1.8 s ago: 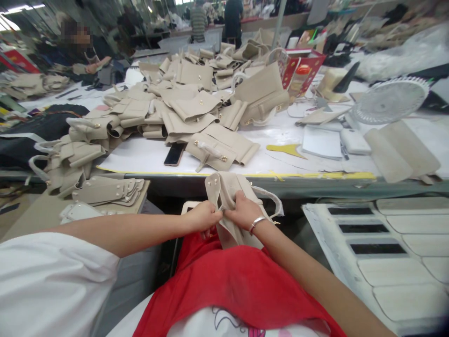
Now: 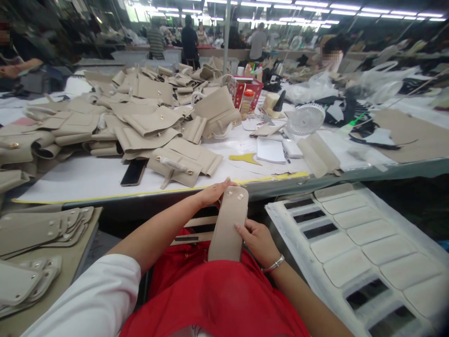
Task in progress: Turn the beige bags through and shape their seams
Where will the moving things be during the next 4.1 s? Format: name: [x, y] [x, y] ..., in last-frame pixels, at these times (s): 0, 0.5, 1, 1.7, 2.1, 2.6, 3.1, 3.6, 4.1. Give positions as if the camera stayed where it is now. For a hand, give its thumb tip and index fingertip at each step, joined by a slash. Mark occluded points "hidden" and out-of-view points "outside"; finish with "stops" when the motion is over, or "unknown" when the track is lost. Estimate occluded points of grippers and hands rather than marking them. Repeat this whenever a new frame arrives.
beige handbag with studded base: [229, 226] [228, 225] [229, 224] [231, 225] [235, 227] [242, 231] [237, 232] [239, 230] [233, 231]
left hand: [234, 179]/[239, 188] [232, 196]/[233, 188] [235, 226]/[232, 219] [232, 222]/[232, 221] [232, 224]/[234, 224] [238, 227]/[244, 228] [239, 252]/[241, 240] [243, 247]/[246, 241] [236, 247]/[238, 235]
right hand: [237, 226]/[237, 235] [236, 228]/[235, 231] [236, 225]/[236, 230] [238, 226]/[242, 238] [239, 230]/[249, 240] [241, 239]/[248, 247] [245, 239]/[250, 249] [243, 232]/[244, 235] unknown

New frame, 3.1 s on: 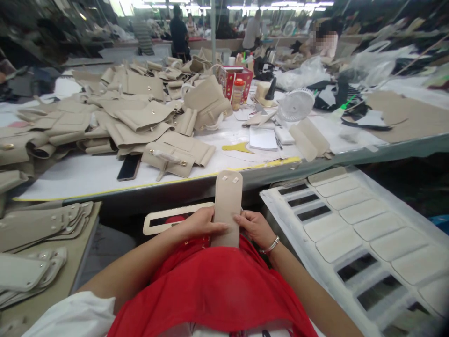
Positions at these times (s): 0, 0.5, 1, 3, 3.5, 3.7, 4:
left hand: [228, 227]/[231, 218] [231, 220]/[235, 217] [224, 221]/[228, 213] [221, 214]/[225, 218] [220, 232]/[221, 239] [219, 217]/[220, 218] [219, 198]/[219, 204]
right hand: [234, 216]/[240, 226] [232, 210]/[234, 214] unknown

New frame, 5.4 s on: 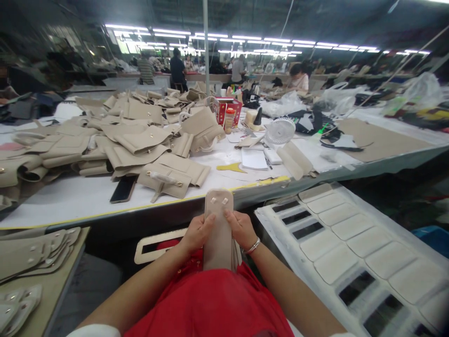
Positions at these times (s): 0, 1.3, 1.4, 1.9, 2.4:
beige handbag with studded base: [218, 231] [216, 233] [216, 233] [213, 236] [230, 234]
left hand: [216, 216]/[219, 221] [218, 249]/[222, 252] [218, 247]/[222, 251] [219, 269]/[224, 265] [230, 253]/[232, 262]
right hand: [226, 211]/[230, 225] [222, 243]/[231, 254] [221, 248]/[232, 260] [222, 269]/[234, 277] [233, 266]/[243, 279]

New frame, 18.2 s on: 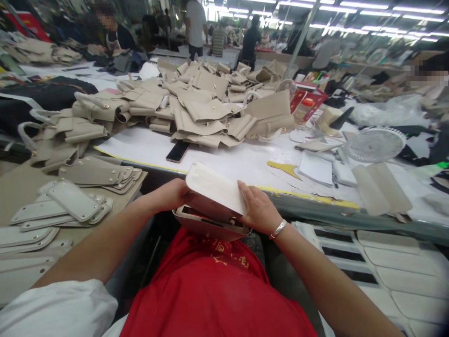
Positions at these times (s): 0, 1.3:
cream base insert with fabric lining: [216, 190] [211, 200]

